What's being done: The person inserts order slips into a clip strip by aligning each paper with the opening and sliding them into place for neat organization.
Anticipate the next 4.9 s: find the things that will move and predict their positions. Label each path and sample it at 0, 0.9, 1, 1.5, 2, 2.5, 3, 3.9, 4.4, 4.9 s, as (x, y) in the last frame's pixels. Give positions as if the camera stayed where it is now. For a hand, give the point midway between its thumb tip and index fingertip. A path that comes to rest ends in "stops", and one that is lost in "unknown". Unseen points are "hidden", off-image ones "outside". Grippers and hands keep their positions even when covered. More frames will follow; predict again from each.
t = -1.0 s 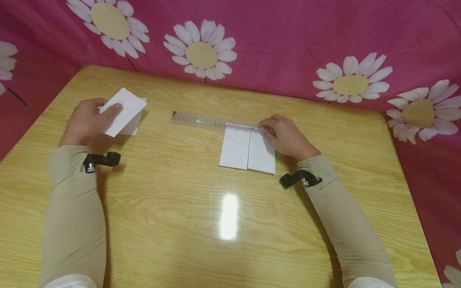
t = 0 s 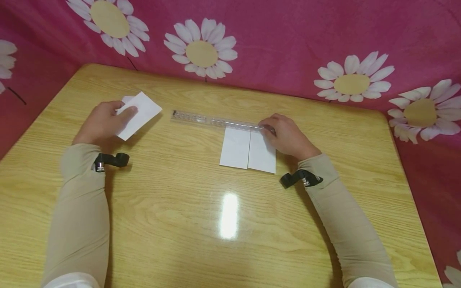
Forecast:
white paper order slip: (135, 115) (143, 119) (144, 119) (147, 121) (151, 122) (152, 125) (155, 128) (158, 129) (161, 131) (164, 132)
left hand: (142, 111) (147, 111) (148, 111) (153, 115) (155, 118) (158, 119) (161, 123) (166, 125) (167, 124) (170, 126)

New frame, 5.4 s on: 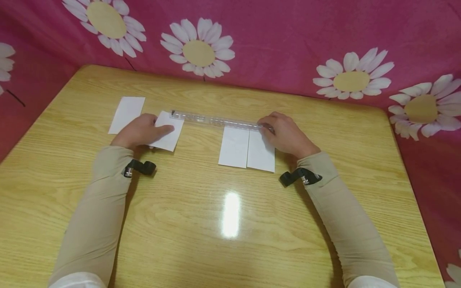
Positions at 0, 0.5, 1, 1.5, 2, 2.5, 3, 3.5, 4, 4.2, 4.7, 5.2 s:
white paper order slip: (166, 131) (170, 132) (171, 132) (173, 132) (175, 132) (176, 132) (177, 133) (178, 132) (181, 133) (181, 133) (184, 134) (185, 135)
left hand: (172, 131) (175, 131) (176, 128) (177, 132) (179, 133) (180, 134) (181, 134) (182, 134) (184, 134) (185, 134) stops

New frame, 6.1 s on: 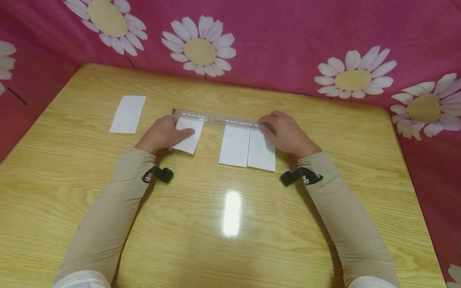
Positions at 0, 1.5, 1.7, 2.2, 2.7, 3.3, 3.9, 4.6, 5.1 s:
white paper order slip: (187, 134) (190, 134) (190, 134) (193, 135) (194, 136) (195, 135) (198, 136) stops
left hand: (191, 135) (194, 134) (195, 135) (196, 136) (198, 135) (199, 130) (200, 128) stops

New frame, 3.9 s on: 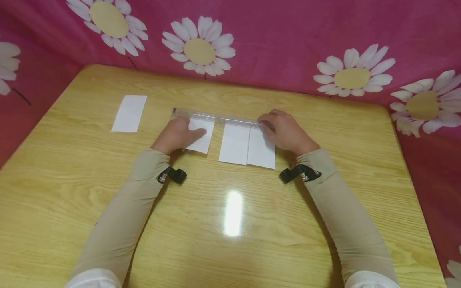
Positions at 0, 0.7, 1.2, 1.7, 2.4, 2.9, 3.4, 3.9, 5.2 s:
white paper order slip: (199, 134) (201, 135) (201, 135) (203, 136) (204, 136) (205, 136) (207, 136) (208, 138) (210, 137)
left hand: (201, 127) (202, 128) (203, 128) (205, 128) (206, 129) (207, 130) (209, 130) stops

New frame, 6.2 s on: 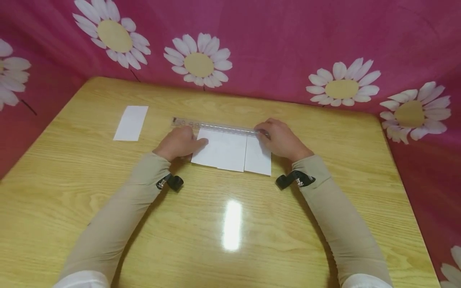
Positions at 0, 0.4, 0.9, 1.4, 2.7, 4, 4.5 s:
left hand: (204, 149) (194, 142) (180, 125) (156, 108) (139, 120) (141, 117) (138, 117)

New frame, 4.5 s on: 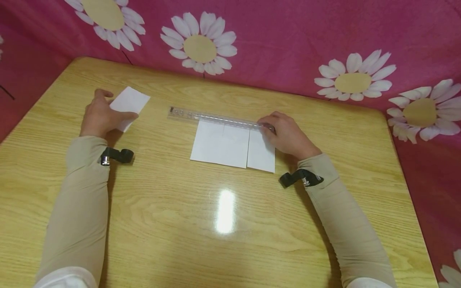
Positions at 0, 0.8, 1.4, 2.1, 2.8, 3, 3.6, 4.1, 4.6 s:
white paper order slip: (128, 109) (129, 112) (126, 113) (130, 113) (133, 113) (135, 112) (140, 116) stops
left hand: (131, 105) (130, 110) (128, 111) (131, 109) (136, 108) (136, 105) (146, 105) stops

